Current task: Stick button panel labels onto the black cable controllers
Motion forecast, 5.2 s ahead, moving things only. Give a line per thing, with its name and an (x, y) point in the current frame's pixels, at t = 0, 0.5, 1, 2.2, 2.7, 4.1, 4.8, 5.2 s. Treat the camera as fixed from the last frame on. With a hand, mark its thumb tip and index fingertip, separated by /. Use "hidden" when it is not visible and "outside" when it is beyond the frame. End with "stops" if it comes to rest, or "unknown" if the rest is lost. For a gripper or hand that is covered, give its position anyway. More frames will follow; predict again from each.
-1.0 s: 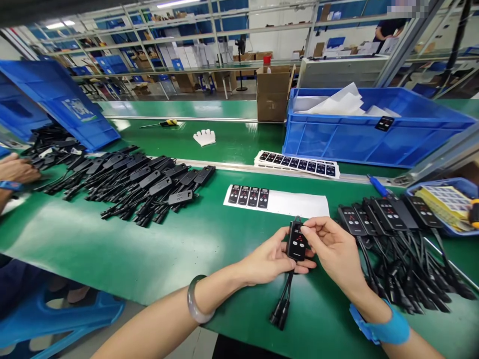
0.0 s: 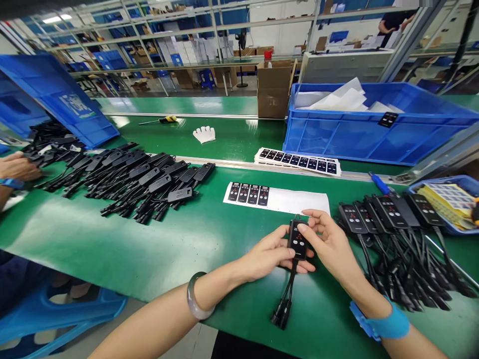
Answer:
black cable controller: (297, 240) (289, 231) (302, 214) hidden hidden hidden hidden hidden
black cable controller: hidden hidden hidden (175, 181) (244, 194) (294, 235) (287, 228) (286, 231)
black button panel label: (299, 240) (289, 230) (303, 214) hidden hidden hidden hidden hidden
black button panel label: (263, 195) (263, 195) (263, 195) (291, 212) (299, 221) (297, 235) (287, 228) (286, 230)
left hand: (303, 248)/(306, 234) (293, 230)/(295, 225) (291, 231)/(296, 217) (179, 191)/(183, 187) (251, 194)/(247, 192) (301, 248)/(297, 233) (285, 224)/(286, 227) (289, 226)/(286, 226)
right hand: (298, 227)/(301, 215) (294, 231)/(286, 215) (305, 227)/(303, 205) (309, 211)/(307, 212) (316, 217)/(313, 218) (300, 221)/(305, 224) (281, 240)/(284, 210) (288, 230)/(284, 208)

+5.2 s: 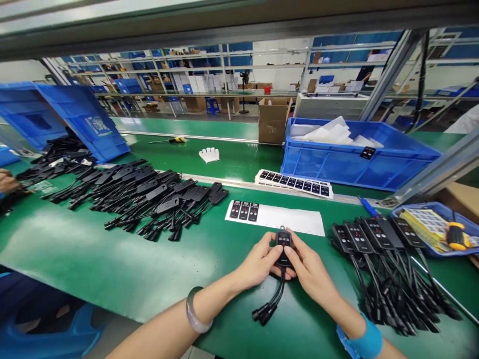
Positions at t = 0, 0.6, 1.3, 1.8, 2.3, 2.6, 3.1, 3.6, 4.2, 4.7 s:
black cable controller: (284, 248) (351, 230) hidden hidden hidden hidden hidden hidden hidden hidden
black cable controller: (219, 196) (219, 196) (219, 196) (216, 194) (261, 222) (283, 242) (289, 249) (290, 250) (290, 251) (283, 246)
black button panel label: (284, 247) (351, 229) hidden hidden hidden hidden hidden hidden hidden hidden
black button panel label: (253, 212) (253, 212) (250, 216) (284, 231) (294, 240) (293, 245) (290, 249) (292, 251) (292, 252) (282, 246)
left hand: (286, 243)/(284, 244) (282, 256)/(288, 239) (287, 264)/(285, 229) (215, 204)/(211, 190) (271, 232)/(265, 225) (291, 262)/(287, 242) (297, 268)/(296, 247) (299, 266)/(297, 248) (299, 269)/(297, 251) (279, 238)/(287, 242)
right hand: (286, 248)/(282, 226) (351, 237)/(353, 225) (252, 206)/(250, 210) (292, 233)/(296, 230) (303, 231)/(304, 233) (298, 234)/(300, 237) (293, 238)/(295, 238) (292, 238)/(296, 240) (291, 237)/(300, 228) (273, 262)/(279, 226)

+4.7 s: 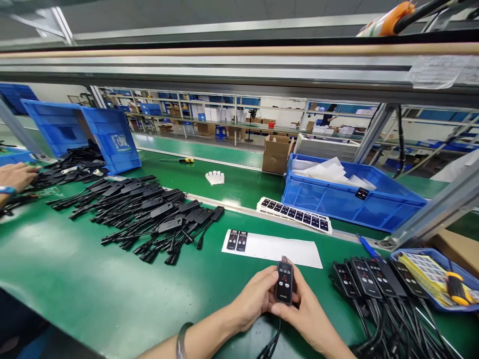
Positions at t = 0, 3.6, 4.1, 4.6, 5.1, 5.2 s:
black cable controller: hidden (276, 273) (291, 286) (291, 289) stops
black button panel label: (242, 241) (301, 283) (293, 288) (293, 290) stops
left hand: (282, 272)/(289, 278) (286, 294)/(284, 267) (297, 313)/(296, 280) (299, 310)/(298, 281) stops
right hand: (275, 299)/(281, 259) (307, 274)/(307, 272) (298, 274)/(297, 273) stops

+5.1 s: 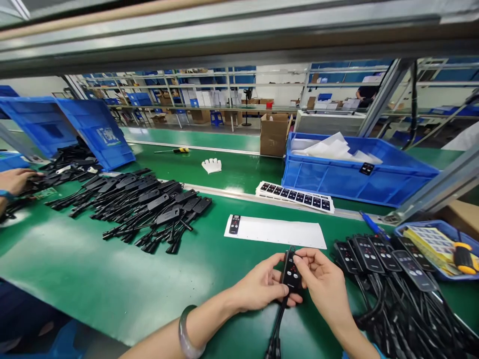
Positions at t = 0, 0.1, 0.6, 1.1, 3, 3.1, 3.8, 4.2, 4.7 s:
black cable controller: (292, 271) (291, 271) (285, 264) (282, 264) hidden hidden hidden hidden hidden
black cable controller: hidden hidden hidden hidden (216, 206) (227, 206) (289, 264) stops
black button panel label: (293, 271) (293, 271) (285, 263) (282, 262) hidden hidden hidden hidden hidden
black button panel label: (234, 224) (234, 224) (234, 224) (234, 224) (288, 253) (294, 251) (291, 264) stops
left hand: (298, 292)/(297, 263) (298, 292)/(297, 265) (282, 268)/(290, 261) (288, 260)/(288, 254) (214, 213)/(214, 207) (228, 212)/(225, 204) (293, 287)/(290, 258) (295, 283)/(291, 260) (297, 284)/(292, 260)
right hand: (293, 256)/(296, 256) (294, 256)/(295, 255) (279, 269)/(282, 246) (284, 260)/(280, 241) (300, 252)/(300, 252) (307, 248)/(306, 250) (296, 250)/(299, 251) (294, 251)/(298, 253) (292, 251)/(299, 253)

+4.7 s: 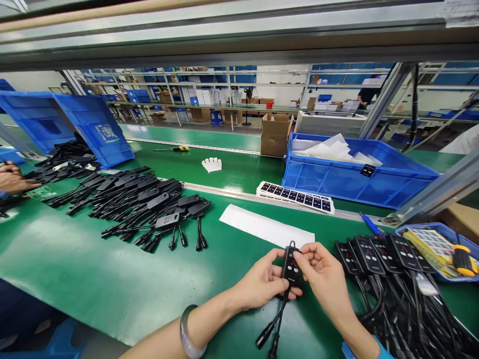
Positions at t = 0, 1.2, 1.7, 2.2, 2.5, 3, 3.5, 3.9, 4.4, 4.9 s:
black cable controller: (292, 266) (270, 248) (273, 256) (292, 291) (297, 297) (319, 333) (323, 334) (325, 337) stops
black button panel label: (293, 266) (269, 249) (272, 255) hidden hidden hidden hidden hidden hidden hidden
white label backing sheet: (266, 227) (260, 225) (314, 165) (329, 148) stops
bunch of labeled black controllers: hidden (360, 264) (360, 264) (360, 264) (359, 267) (348, 305) (335, 325) (334, 324) (334, 327) (329, 319)
left hand: (299, 284)/(294, 261) (275, 244)/(272, 244) (280, 260)/(273, 238) (291, 301)/(294, 290) (300, 307)/(296, 297) (321, 343)/(321, 328) outside/(346, 314) outside/(344, 286) outside/(341, 289) outside/(344, 295)
right hand: (293, 252)/(300, 254) (294, 244)/(290, 229) (319, 188)/(318, 190) (370, 209)/(378, 224) (360, 289)/(366, 285) (373, 321)/(365, 317) (371, 313)/(368, 314) (375, 318)/(367, 322) (401, 285)/(397, 275) (372, 322)/(367, 309)

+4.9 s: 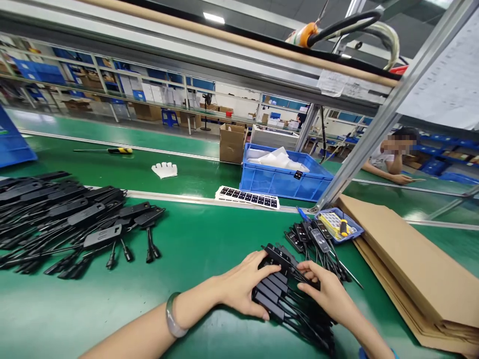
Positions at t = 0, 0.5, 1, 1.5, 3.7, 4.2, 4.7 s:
black cable controller: (269, 306) (263, 323) (262, 324) (263, 323) hidden hidden hidden
bunch of labeled black controllers: (272, 287) (268, 302) (271, 301) (271, 299) outside outside hidden
left hand: (268, 334)/(283, 268) (258, 355)/(283, 277) (253, 358)/(279, 271) (254, 357)/(275, 265) unknown
right hand: (301, 283)/(298, 275) (299, 277)/(299, 272) (307, 275)/(296, 274) (299, 292)/(289, 276) outside outside (409, 290)/(387, 273)

